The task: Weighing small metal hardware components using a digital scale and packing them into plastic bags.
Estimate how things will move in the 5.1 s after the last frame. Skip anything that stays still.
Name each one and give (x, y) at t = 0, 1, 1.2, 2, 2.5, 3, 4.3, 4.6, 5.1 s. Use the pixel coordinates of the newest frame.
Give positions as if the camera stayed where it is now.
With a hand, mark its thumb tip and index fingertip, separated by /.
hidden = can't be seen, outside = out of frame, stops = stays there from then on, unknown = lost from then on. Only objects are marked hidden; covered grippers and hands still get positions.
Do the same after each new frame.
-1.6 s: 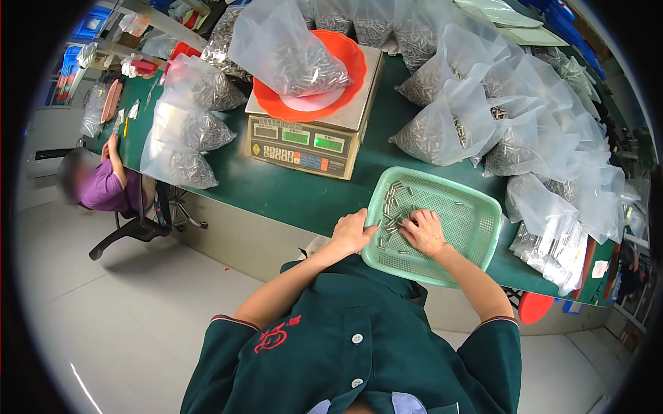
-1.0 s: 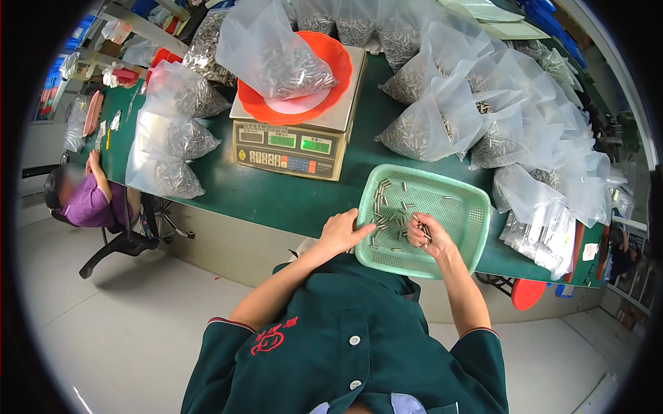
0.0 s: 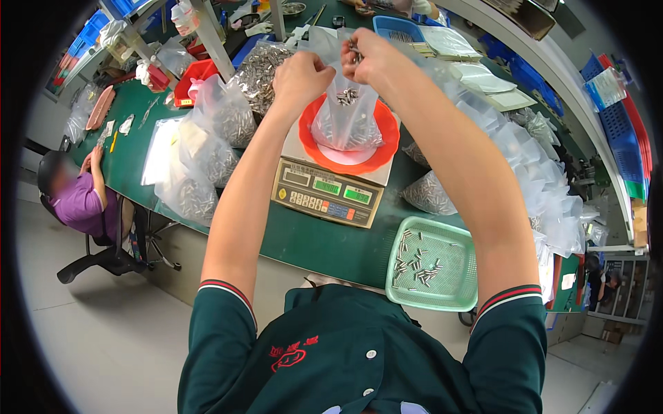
green plastic basket: (435, 264) (433, 265) (430, 264) (432, 295) (524, 219) outside (231, 7) (159, 96) (442, 316)
left hand: (330, 72)/(316, 75) (289, 111)/(280, 135) (265, 199)/(264, 217) (366, 269)/(368, 258) (325, 76)/(342, 63) (332, 88)/(339, 89) (327, 87)/(337, 87) (324, 86)/(336, 88) (251, 140)/(261, 132)
right hand: (340, 40)/(339, 42) (469, 283)/(480, 280) (471, 277)/(474, 279) (472, 339)/(469, 325) (611, 347)/(603, 311) unknown

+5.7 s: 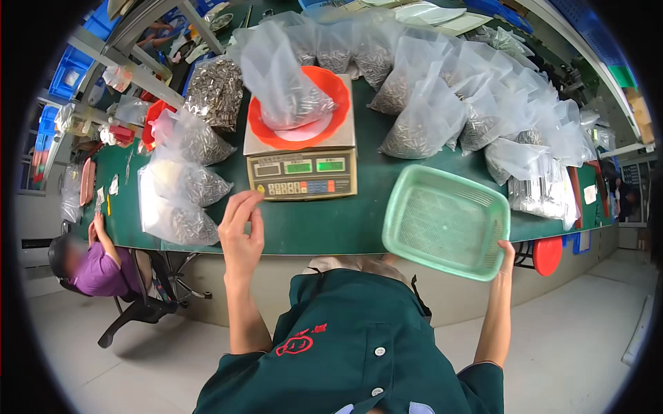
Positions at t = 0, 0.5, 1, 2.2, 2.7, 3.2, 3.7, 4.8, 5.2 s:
large clear bag of metal pins: (286, 81) (286, 81) (286, 81) (286, 81) (286, 81) (286, 81) (274, 88) stops
handful of metal pins: hidden hidden hidden hidden (527, 165) (500, 145) (272, 16) (281, 17) (281, 20)
left hand: (251, 211)/(257, 198) (332, 236)/(338, 222) (325, 247)/(329, 236) (321, 250)/(323, 242) (330, 238)/(332, 232) (308, 239)/(309, 235) (246, 52)/(234, 62) (238, 48)/(230, 59) (232, 52)/(224, 63)
right hand: (499, 240)/(491, 231) (538, 208)/(538, 201) (492, 166)/(492, 165) (506, 149)/(500, 147) (527, 154)/(522, 161) (494, 121)/(495, 134) (254, 8)/(251, 16) (267, 12)/(255, 19) (265, 13)/(255, 20)

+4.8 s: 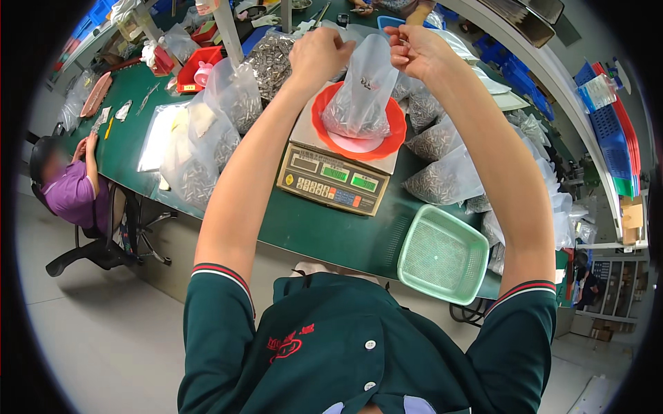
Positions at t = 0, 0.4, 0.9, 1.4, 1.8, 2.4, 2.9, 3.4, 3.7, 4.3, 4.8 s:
small bunch of metal pins: hidden hidden hidden hidden hidden hidden (421, 270) (419, 254) (426, 243) (441, 259) (457, 280)
left hand: (352, 46)/(335, 50) (345, 46)/(329, 51) (339, 45)/(323, 51) (278, 157)/(277, 166) (265, 206)/(266, 214) (285, 214)/(284, 222) (325, 229)/(320, 234) (333, 238)/(328, 240) (329, 235)/(324, 239) (380, 61)/(379, 58) (341, 111)/(355, 103)
right hand: (395, 32)/(384, 32) (395, 33)/(386, 34) (376, 34)/(371, 39) (373, 91)/(373, 91) (350, 110)/(356, 104) (450, 76)/(444, 89) (408, 256)/(408, 274) (415, 247)/(393, 240) (419, 239)/(394, 228) (416, 242)/(410, 248) (431, 267)/(426, 271)

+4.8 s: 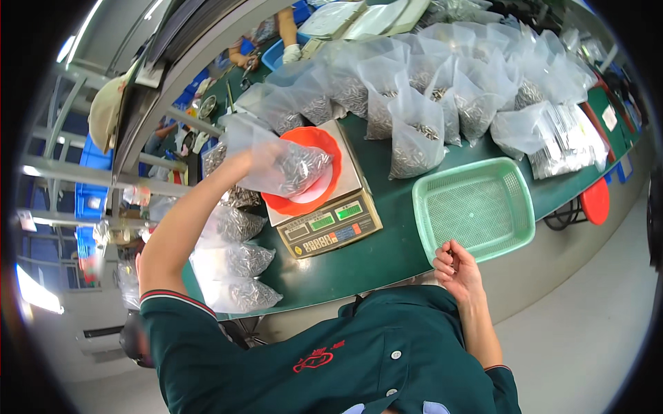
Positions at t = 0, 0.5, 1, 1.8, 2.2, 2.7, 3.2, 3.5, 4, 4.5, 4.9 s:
large clear bag of metal pins: (278, 160) (278, 160) (278, 160) (278, 160) (278, 160) (273, 156) (294, 148) (276, 160) (278, 185) (556, 233) (615, 166)
small bunch of metal pins: (453, 263) (466, 269) (443, 265) (462, 231) (423, 227) (423, 227) (423, 227) hidden hidden hidden hidden
left hand: (275, 180)/(282, 161) (267, 168)/(268, 162) (400, 272)/(405, 262) (395, 280)/(391, 271) (351, 271)/(347, 264) (232, 152)/(222, 169) (246, 147)/(242, 167) (227, 163)/(235, 159) (193, 184)/(211, 180) (583, 215)/(580, 223) unknown
right hand: (451, 241)/(445, 251) (458, 247)/(453, 255) (441, 242)/(427, 250) (469, 215)/(459, 217) (437, 208)/(440, 194) (244, 134)/(259, 121) (275, 135)/(286, 138) (253, 139)/(266, 149) (332, 149)/(366, 192) (638, 220)/(620, 238) unknown

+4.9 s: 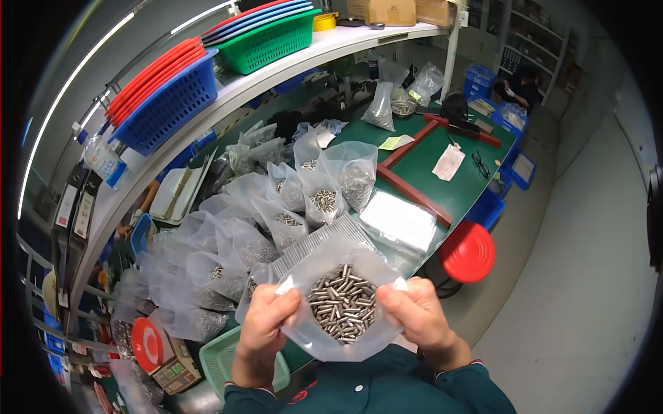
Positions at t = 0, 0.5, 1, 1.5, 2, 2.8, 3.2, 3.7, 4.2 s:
large clear bag of metal pins: (342, 300) (419, 144) (339, 134) (326, 163) (335, 167) stops
smaller clear bag of metal pins: (379, 108) (379, 108) (379, 108) (379, 108) (379, 108) (378, 107) (378, 110) (373, 108) (365, 110)
left hand: (289, 285)/(291, 317) (391, 99)/(387, 118) (331, 111)/(332, 121) (325, 143)/(318, 151) (360, 97)/(350, 99) (370, 89)/(367, 89) (366, 89)/(363, 89) (365, 95)/(360, 96) (350, 94)/(354, 100)
right hand: (381, 289)/(390, 322) (440, 97)/(444, 115) (354, 101)/(362, 113) (348, 121)/(355, 133) (384, 93)/(382, 81) (384, 91)/(382, 86) (386, 93)/(381, 85) (381, 103)/(382, 103) (374, 95)/(379, 97)

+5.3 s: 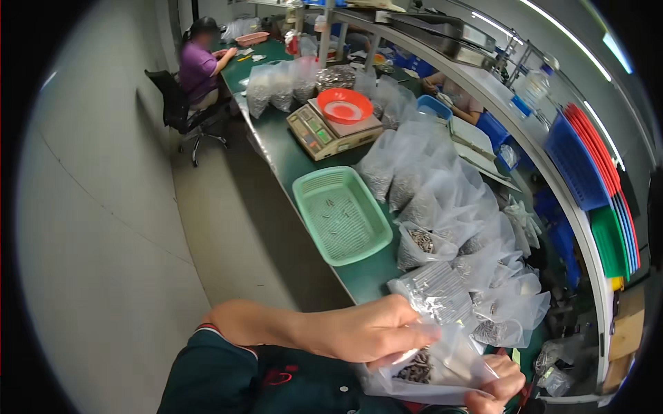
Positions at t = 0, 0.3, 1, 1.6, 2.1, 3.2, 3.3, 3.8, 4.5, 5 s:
smaller clear bag of metal pins: (427, 364) (285, 276) (268, 140) (278, 161) (276, 159) (280, 156) (280, 155) (281, 147) (344, 69) (348, 93)
left hand: (438, 338)/(388, 364) (229, 213)/(198, 252) (257, 106)/(244, 116) (289, 109)/(285, 109) (343, 117)/(345, 114) (251, 117)/(246, 117) (258, 118)/(252, 118) (279, 117)/(268, 122) (339, 42)/(328, 45) (345, 68)/(337, 72)
right hand: (468, 399)/(478, 401) (309, 291)/(311, 290) (281, 117)/(294, 122) (280, 143)/(281, 146) (278, 145)/(278, 147) (281, 140)/(281, 143) (282, 140)/(282, 143) (287, 128)/(287, 133) (356, 56)/(357, 61) (355, 80)/(357, 86)

